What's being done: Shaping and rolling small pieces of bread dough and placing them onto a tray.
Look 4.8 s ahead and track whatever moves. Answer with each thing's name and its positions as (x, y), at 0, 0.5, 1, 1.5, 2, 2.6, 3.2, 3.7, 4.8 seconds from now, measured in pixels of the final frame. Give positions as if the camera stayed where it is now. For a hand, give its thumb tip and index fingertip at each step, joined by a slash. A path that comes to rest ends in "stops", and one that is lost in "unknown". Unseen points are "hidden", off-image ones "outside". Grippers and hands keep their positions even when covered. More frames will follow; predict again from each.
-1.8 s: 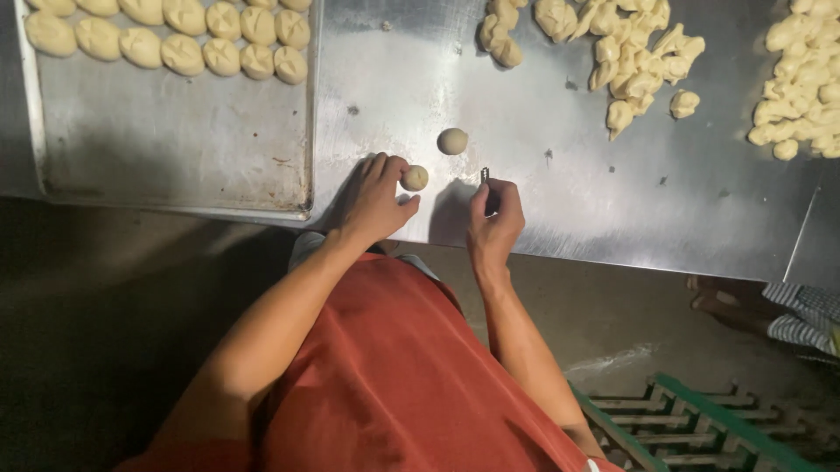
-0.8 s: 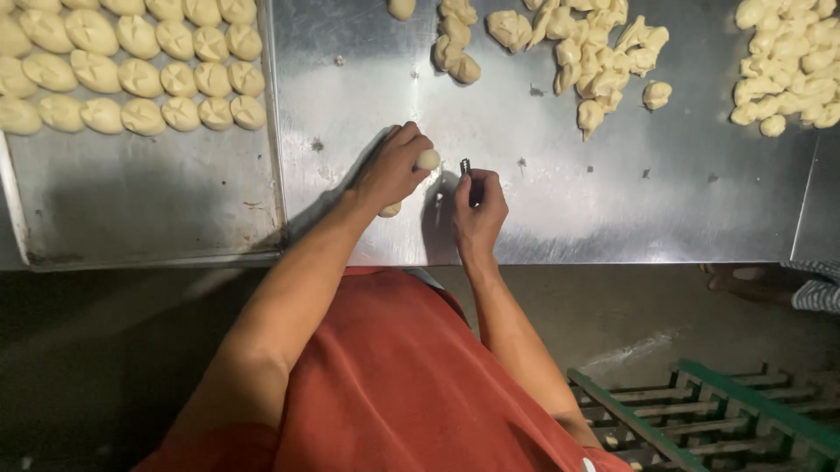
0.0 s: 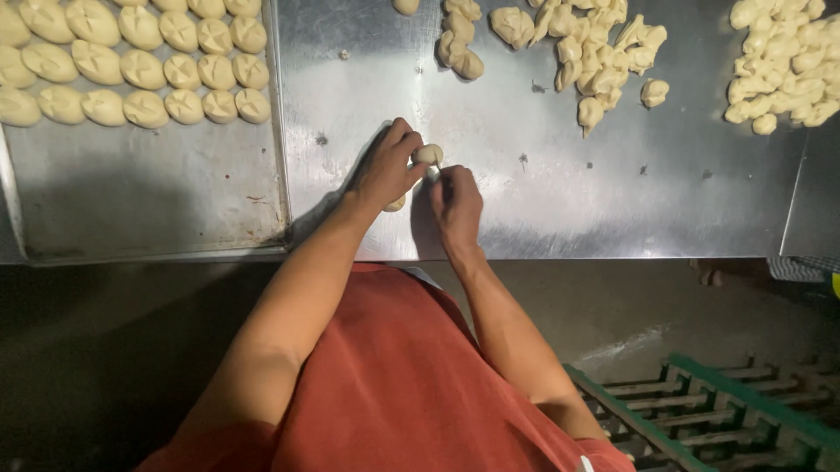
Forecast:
razor blade: (437, 164) (448, 154) (443, 171) (445, 32) outside stops
dough ball: (395, 203) (395, 203) (395, 203) (395, 203) (395, 203) (414, 195) (94, 214) outside (2, 116)
dough ball: (429, 155) (433, 158) (430, 151) (425, 163) (425, 163) (454, 159) (275, 154) (70, 135) (50, 115)
left hand: (423, 167)/(419, 151) (422, 169)/(424, 149) (425, 163)/(419, 149) (324, 248)/(321, 232) (259, 333)/(250, 325) (411, 205)/(419, 183) (127, 218)/(78, 187) (23, 162)/outside (145, 148)/(98, 95)
right hand: (438, 181)/(445, 176) (447, 164)/(452, 164) (445, 184)/(451, 180) (455, 43)/(461, 38) outside (451, 168)/(458, 143) (262, 165)/(278, 132) (71, 162)/(49, 123) (390, 165)/(430, 144)

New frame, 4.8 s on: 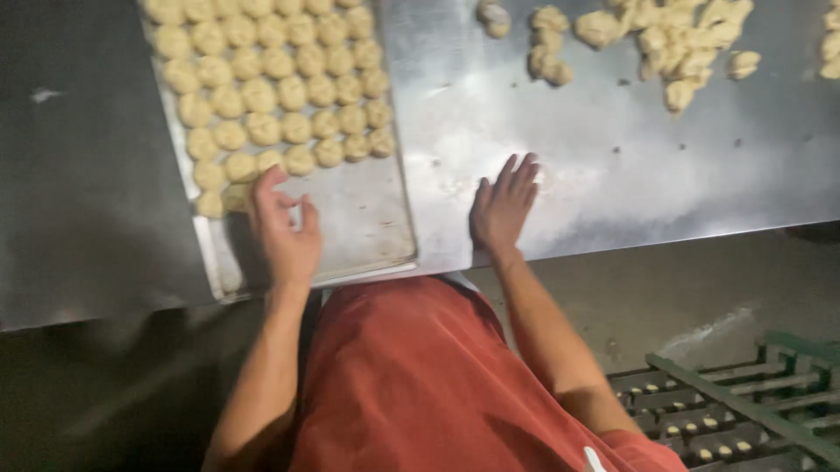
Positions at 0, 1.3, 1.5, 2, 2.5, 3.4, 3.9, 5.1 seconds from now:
dough piece: (550, 67) (537, 173) (539, 172) (582, 158) (567, 164) (553, 161) (550, 163) (565, 161)
left hand: (307, 203)/(279, 170) (475, 175)/(478, 145) (472, 176)/(473, 147) (469, 166)/(476, 140) (466, 172)/(469, 147) (456, 169)/(463, 143) (457, 169)/(463, 144) (479, 172)/(479, 145)
right hand: (484, 182)/(517, 156) (535, 184)/(544, 172) (533, 187)/(542, 169) (577, 167)/(585, 153) (561, 177)/(570, 162) (546, 179)/(558, 163) (547, 180)/(558, 162) (560, 171)/(572, 159)

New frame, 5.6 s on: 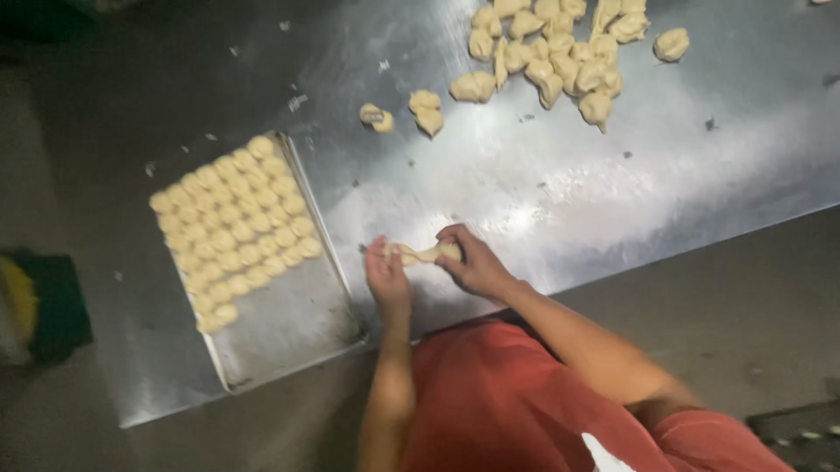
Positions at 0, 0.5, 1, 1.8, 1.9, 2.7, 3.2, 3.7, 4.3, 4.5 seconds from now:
left hand: (395, 250)/(384, 239) (364, 237)/(354, 232) (385, 281)/(381, 273) (373, 266)/(372, 256) (365, 240)/(364, 230) (382, 215)/(380, 208) (418, 218)/(412, 209) (380, 228)/(373, 218) (402, 248)/(401, 237) (372, 249)/(366, 242)
right hand: (439, 260)/(441, 238) (452, 226)/(453, 212) (555, 253)/(547, 239) (534, 255)/(527, 244) (518, 228)/(513, 217) (520, 191)/(515, 179) (454, 202)/(446, 190) (512, 206)/(509, 194) (472, 253)/(459, 243) (511, 229)/(503, 216)

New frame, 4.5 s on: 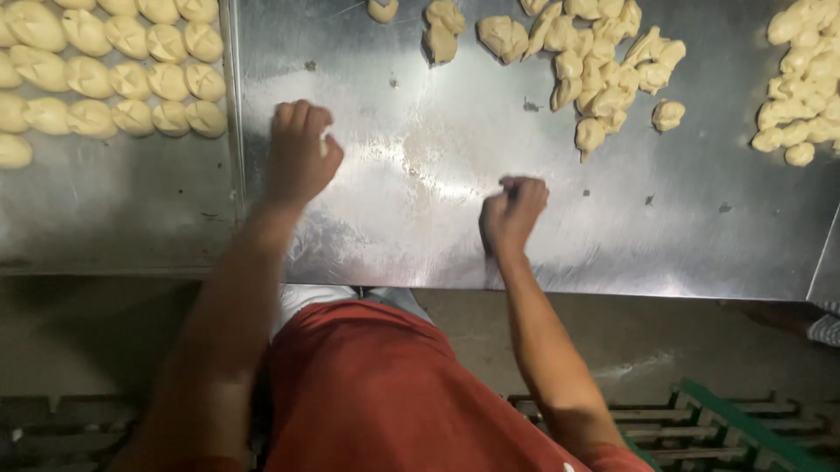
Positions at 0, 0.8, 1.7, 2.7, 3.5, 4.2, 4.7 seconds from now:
razor blade: (377, 9) (377, 9) (448, 224) (365, 219) (377, 226) (407, 181) (398, 168)
dough piece: hidden (301, 156) (313, 166) (342, 238) (351, 246) stops
left hand: (329, 134)/(328, 123) (355, 165)/(339, 113) (365, 167)/(346, 124) (378, 230)/(375, 204) (383, 237)/(381, 212) (387, 182)/(372, 145) (405, 154)/(394, 137)
right hand: (490, 202)/(493, 187) (377, 156)/(389, 123) (467, 230)/(470, 228) (386, 219)/(388, 207) (395, 227)/(400, 219) (426, 175)/(431, 174) (421, 172)/(426, 168)

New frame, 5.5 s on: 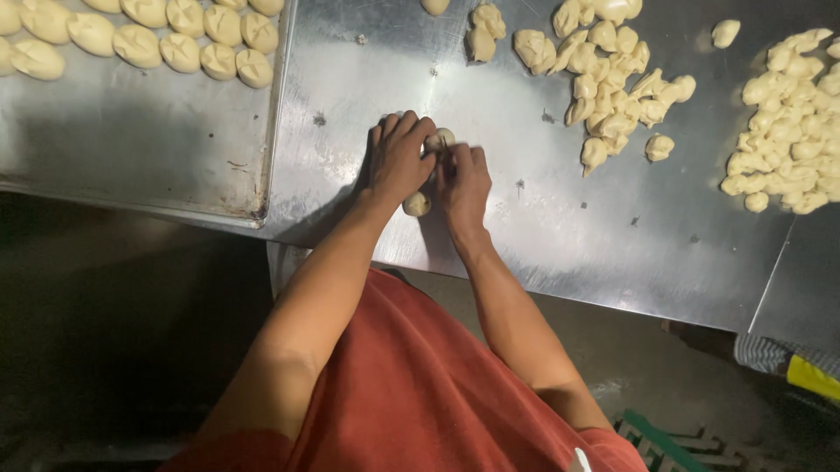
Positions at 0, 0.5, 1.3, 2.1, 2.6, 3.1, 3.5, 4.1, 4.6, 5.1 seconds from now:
razor blade: (442, 144) (463, 71) outside stops
dough piece: (441, 139) (434, 135) (434, 135) (468, 111) (199, 82) (174, 90) stops
dough piece: (417, 203) (417, 203) (417, 203) (211, 145) (165, 76) (129, 76) stops
dough piece: (484, 33) (484, 33) (484, 33) (484, 33) (484, 33) (484, 33) (484, 33) (484, 33) (422, 182) (438, 201)
left hand: (431, 156)/(432, 136) (378, 218)/(375, 181) (388, 227)/(373, 178) (233, 159)/(213, 124) (196, 101)/(176, 65) (153, 98)/(118, 40) (303, 203)/(308, 166) (367, 220)/(375, 193) (383, 205)/(386, 154) (414, 206)/(413, 189)
right hand: (442, 160)/(450, 152) (465, 77)/(475, 71) (453, 155)/(443, 95) (449, 115)/(468, 103) (207, 105)/(214, 68) (197, 106)/(201, 56) (475, 186)/(499, 171) (502, 67)/(535, 26) (421, 188)/(415, 166) (437, 209)/(439, 193)

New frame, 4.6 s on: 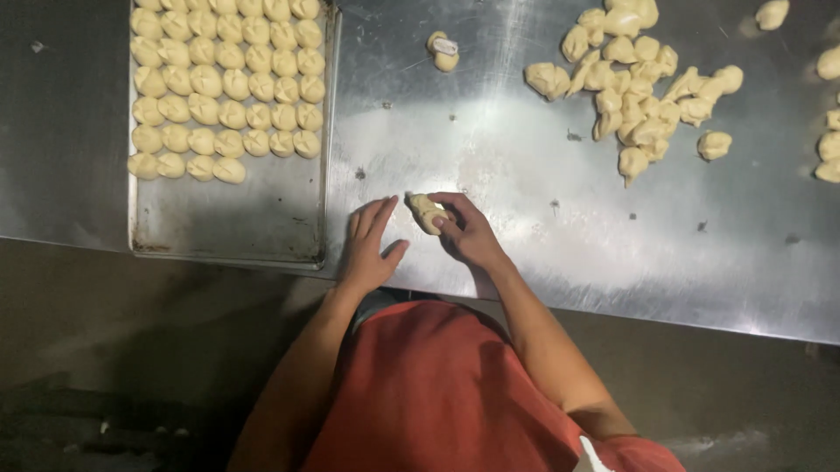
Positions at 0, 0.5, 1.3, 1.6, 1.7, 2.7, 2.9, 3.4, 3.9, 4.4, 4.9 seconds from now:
dough piece: (428, 214) (447, 229) (482, 199) (564, 204) (554, 224) hidden hidden hidden hidden hidden hidden
left hand: (401, 240)/(392, 196) (434, 236)/(430, 221) (392, 215)/(391, 205) (381, 209)/(379, 192) (374, 209)/(365, 188) (414, 147)/(415, 137) (454, 151)/(454, 146) (408, 167)/(416, 156) (416, 204)/(422, 193) (437, 152)/(436, 142) (423, 199)/(426, 190)
right hand: (435, 219)/(428, 201) (456, 235)/(456, 220) (516, 198)/(514, 192) (558, 206)/(564, 202) (549, 221)/(550, 216) (535, 181)/(540, 169) (481, 179)/(483, 164) (551, 215)/(553, 202) (494, 242)/(493, 226) (489, 186)/(488, 168) (496, 237)/(490, 223)

